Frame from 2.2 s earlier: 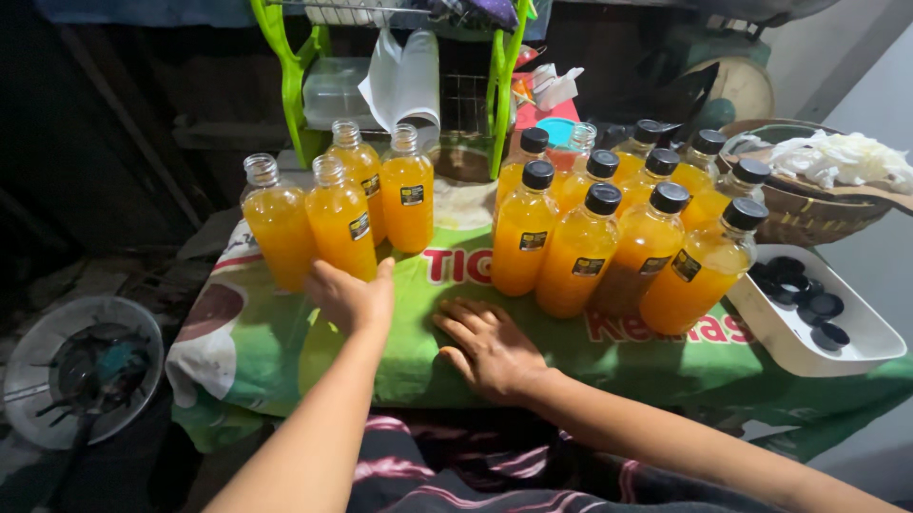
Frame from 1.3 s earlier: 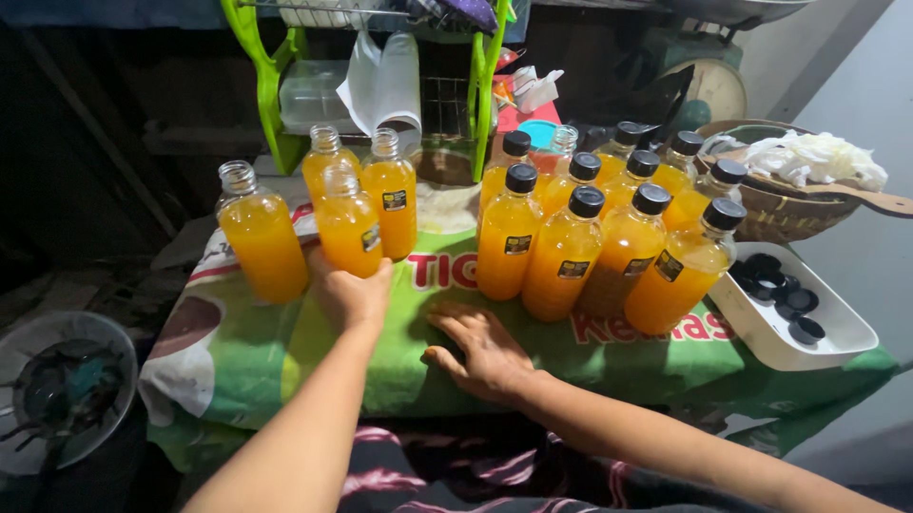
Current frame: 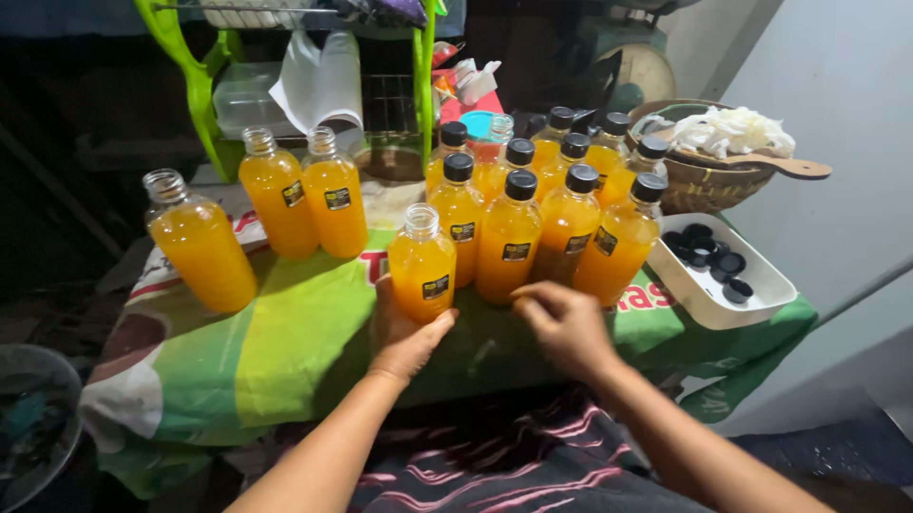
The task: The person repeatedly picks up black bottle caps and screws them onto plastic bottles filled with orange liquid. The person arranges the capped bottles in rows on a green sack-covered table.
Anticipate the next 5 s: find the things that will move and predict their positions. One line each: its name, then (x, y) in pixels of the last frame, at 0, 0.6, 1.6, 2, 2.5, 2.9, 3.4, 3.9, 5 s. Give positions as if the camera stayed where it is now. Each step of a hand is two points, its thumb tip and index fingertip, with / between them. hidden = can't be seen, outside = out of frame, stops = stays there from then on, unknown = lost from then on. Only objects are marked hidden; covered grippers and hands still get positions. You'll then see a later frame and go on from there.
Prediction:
plastic bottle of orange juice: (422, 272) (429, 273) (430, 275) (429, 276) (429, 281) (428, 279) (436, 282) stops
black bottle cap: hidden hidden hidden hidden (461, 210) (448, 213) (443, 215) hidden (435, 220)
left hand: (455, 311)/(407, 276) (459, 310)/(417, 280) (460, 315)/(414, 280) (464, 316)/(414, 279) (460, 323)/(416, 284) (455, 300)/(424, 252) (428, 202)/(440, 211) (422, 210)/(435, 213) (416, 206)/(436, 208)
right hand: (523, 305)/(517, 297) (630, 249)/(674, 257) (697, 276)/(735, 283) (733, 172)/(734, 160) (473, 191)/(460, 185) (460, 196)/(449, 195) (437, 186)/(429, 194) (435, 193)/(432, 195) (429, 234)/(422, 200)

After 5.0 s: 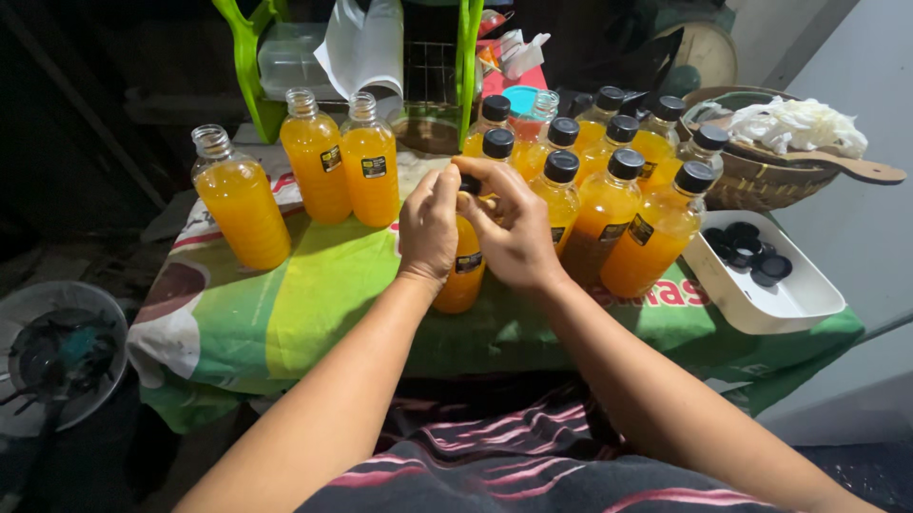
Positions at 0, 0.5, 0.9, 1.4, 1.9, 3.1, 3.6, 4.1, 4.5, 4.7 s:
left hand: (451, 169)/(470, 174) (457, 175)/(473, 185) (442, 157)/(464, 172) (438, 158)/(459, 165) (435, 156)/(461, 167) (446, 165)/(462, 173) (450, 164)/(464, 174) (452, 169)/(463, 182) stops
right hand: (462, 199)/(458, 163) (461, 206)/(467, 177) (454, 184)/(455, 159) (452, 188)/(448, 159) (455, 184)/(455, 160) (455, 170)/(460, 166) (484, 179)/(468, 156) (458, 178)/(467, 168) (457, 175)/(464, 163) (473, 175)/(467, 152)

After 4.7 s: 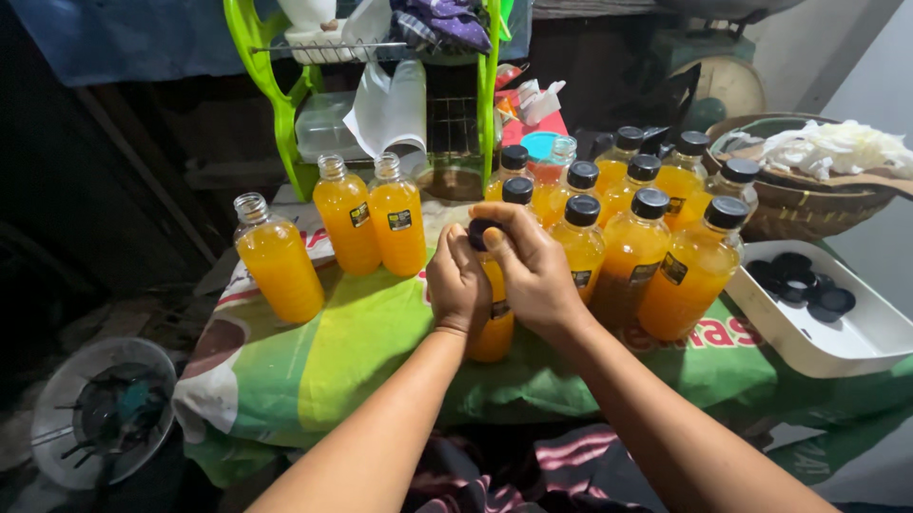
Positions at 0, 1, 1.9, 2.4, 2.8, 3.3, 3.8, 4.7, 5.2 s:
plastic bottle of orange juice: (495, 302) (493, 323) (498, 300) (497, 301) (490, 324) (494, 317) (493, 313) (498, 305) (495, 305)
left hand: (460, 229)/(473, 236) (465, 228)/(478, 235) (461, 234)/(475, 243) (461, 235)/(475, 243) (469, 245)/(479, 235) (462, 238)/(478, 230) (468, 236)/(459, 222) (466, 240)/(467, 230) (461, 244)/(470, 233)
right hand: (485, 234)/(478, 212) (476, 245)/(473, 229) (551, 134)/(551, 103) (511, 141)/(502, 114) (458, 262)/(456, 230) (473, 253)/(461, 228) (470, 252)/(477, 218) (475, 253)/(479, 218) (488, 253)/(468, 223)

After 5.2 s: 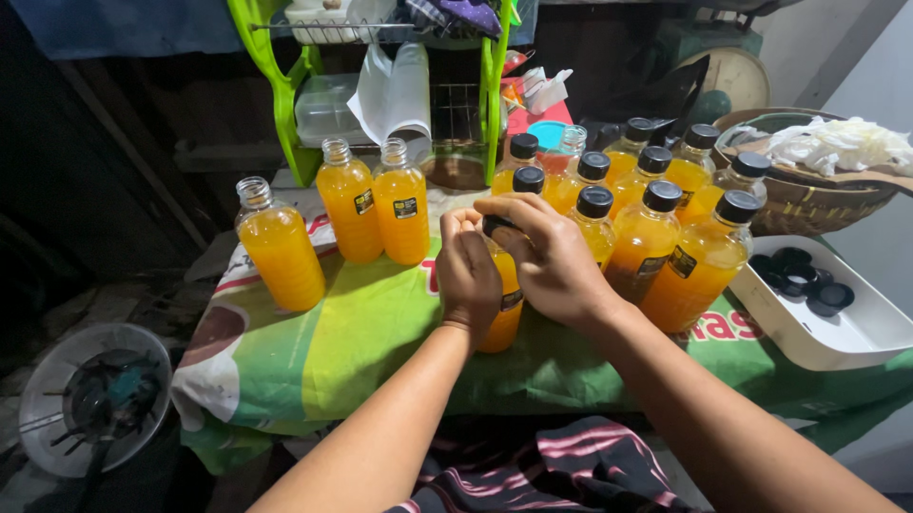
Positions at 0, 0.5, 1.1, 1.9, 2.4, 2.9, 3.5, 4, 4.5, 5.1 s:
left hand: (471, 228)/(480, 216) (472, 226)/(479, 216) (474, 224)/(479, 215) (470, 225)/(480, 219) (469, 227)/(478, 218) (471, 226)/(476, 219) (472, 228)/(477, 219) (470, 228)/(472, 217) (467, 230)/(472, 225) (482, 344)/(460, 294)
right hand: (501, 237)/(481, 206) (493, 238)/(486, 202) (493, 235)/(484, 203) (494, 238)/(480, 210) (501, 241)/(485, 205) (489, 253)/(490, 219) (479, 247)/(491, 211) (487, 239)/(487, 216) (489, 248)/(496, 210) (486, 305)/(522, 249)

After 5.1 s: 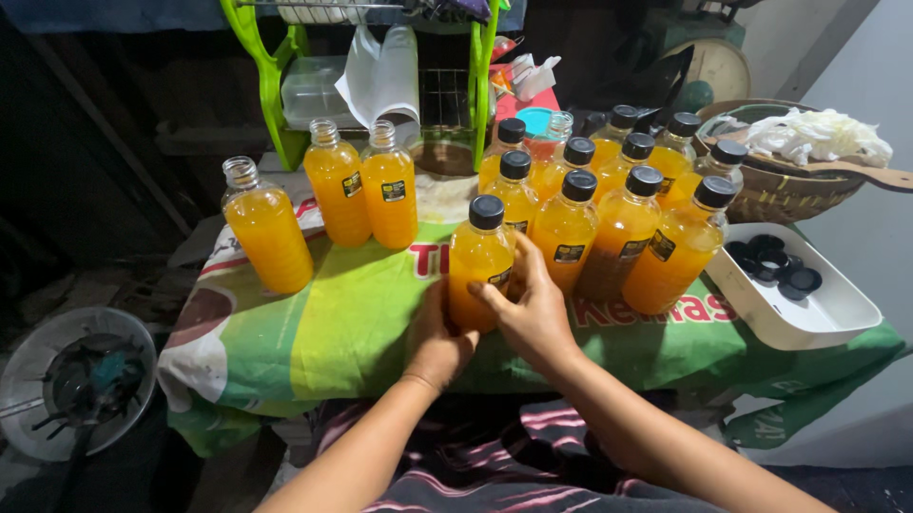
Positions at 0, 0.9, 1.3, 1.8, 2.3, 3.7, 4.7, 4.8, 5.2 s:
plastic bottle of orange juice: (481, 272) (500, 263) (494, 264) (455, 237) (455, 217) (452, 191) (452, 175) stops
black bottle cap: (486, 211) (507, 204) (499, 206) (456, 176) (455, 159) (457, 137) (454, 122) stops
left hand: (471, 326)/(449, 278) (496, 328)/(473, 264) (496, 320)/(472, 259) (460, 293)/(428, 270) (444, 293)/(438, 268) (442, 296)/(437, 254) (445, 279)/(429, 257) (443, 275)/(420, 255) (427, 242)/(369, 233)
right hand: (475, 287)/(510, 233) (504, 315)/(522, 288) (500, 316)/(517, 294) (468, 312)/(476, 289) (464, 317)/(457, 284) (443, 279)/(444, 249) (443, 296)/(436, 272) (447, 303)/(442, 282) (452, 307)/(448, 281)

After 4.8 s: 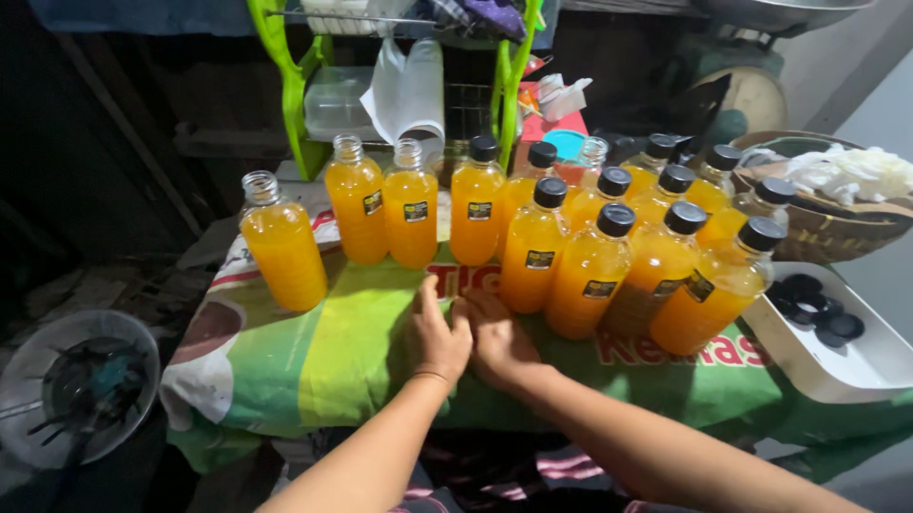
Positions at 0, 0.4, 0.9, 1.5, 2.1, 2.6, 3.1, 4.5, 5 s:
plastic bottle of orange juice: (411, 211) (411, 211) (419, 205) (420, 200) (425, 209) (442, 257) (466, 286) (482, 287) (478, 289)
left hand: (459, 300)/(435, 278) (442, 264)/(383, 251) (450, 265)/(390, 248) (439, 252)/(401, 225) (450, 250)/(404, 237) (460, 301)/(431, 276) (480, 332)/(448, 294) (494, 335)/(457, 290) (491, 337)/(456, 292)
right hand: (462, 330)/(457, 307) (468, 336)/(465, 308) (467, 333)/(465, 306) (467, 330)/(463, 301) (466, 331)/(463, 303) (468, 337)/(469, 309) (498, 365)/(489, 337) (769, 319)/(775, 321) (853, 246)/(863, 234)

